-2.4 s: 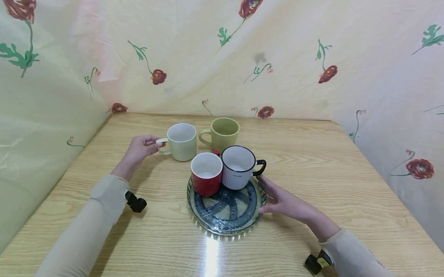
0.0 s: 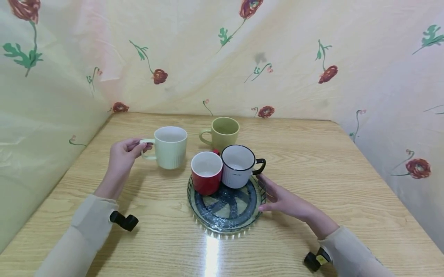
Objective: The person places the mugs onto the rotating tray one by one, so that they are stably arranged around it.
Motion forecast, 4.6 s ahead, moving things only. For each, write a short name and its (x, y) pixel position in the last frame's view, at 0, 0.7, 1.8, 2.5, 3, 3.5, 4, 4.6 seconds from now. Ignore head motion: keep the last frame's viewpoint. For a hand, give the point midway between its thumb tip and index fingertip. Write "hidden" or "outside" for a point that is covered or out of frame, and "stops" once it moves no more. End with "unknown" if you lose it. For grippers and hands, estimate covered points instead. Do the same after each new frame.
pale mint ribbed mug: (171, 147) (171, 161) (177, 181) (197, 194) (207, 196) (216, 197) (220, 198) (221, 199)
left hand: (153, 141) (151, 154) (156, 172) (176, 180) (187, 181) (196, 182) (202, 183) (203, 183)

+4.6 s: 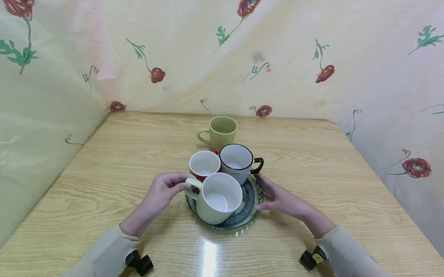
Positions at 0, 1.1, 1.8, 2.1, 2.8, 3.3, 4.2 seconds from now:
pale mint ribbed mug: (219, 198) (216, 199) (216, 199) (215, 199) (207, 193) (205, 190) (204, 186)
red mug with white interior: (204, 165) (204, 165) (204, 165) (203, 163) (211, 159) (215, 158) (218, 159)
white enamel mug with black rim: (236, 163) (236, 163) (236, 163) (237, 164) (243, 169) (245, 172) (247, 175)
left hand: (201, 182) (196, 181) (197, 168) (197, 168) (197, 160) (200, 156) (202, 143)

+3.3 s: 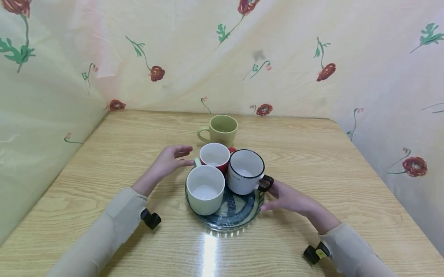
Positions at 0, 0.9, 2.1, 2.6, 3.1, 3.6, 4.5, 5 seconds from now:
olive green mug: (223, 131) (223, 131) (223, 130) (223, 130) (222, 129) (211, 131) (186, 135) (171, 140)
left hand: (200, 155) (202, 142) (211, 132) (211, 132) (210, 129) (199, 127) (171, 131) (155, 136)

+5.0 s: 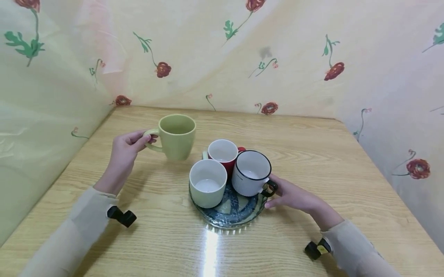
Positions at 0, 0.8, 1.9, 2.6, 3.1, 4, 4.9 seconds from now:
pale mint ribbed mug: (208, 182) (208, 182) (208, 182) (208, 182) (215, 164) (216, 155) (224, 151)
olive green mug: (177, 137) (165, 158) (191, 195) (202, 200) (201, 196) (205, 185) (207, 176)
red mug with white interior: (223, 155) (223, 155) (223, 155) (223, 155) (229, 155) (242, 156) (253, 163)
white enamel mug with black rim: (251, 172) (251, 172) (251, 172) (251, 172) (253, 177) (252, 190) (244, 195)
left hand: (161, 133) (142, 156) (164, 184) (177, 185) (176, 182) (183, 172) (187, 163)

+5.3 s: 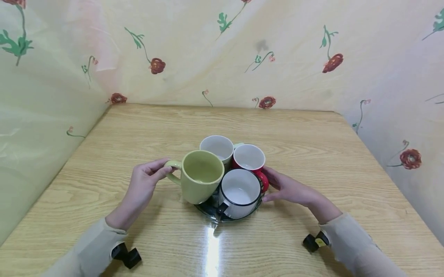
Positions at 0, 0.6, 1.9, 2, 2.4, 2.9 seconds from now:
left hand: (182, 163) (188, 158) (198, 152) (199, 153) (199, 156) (202, 158)

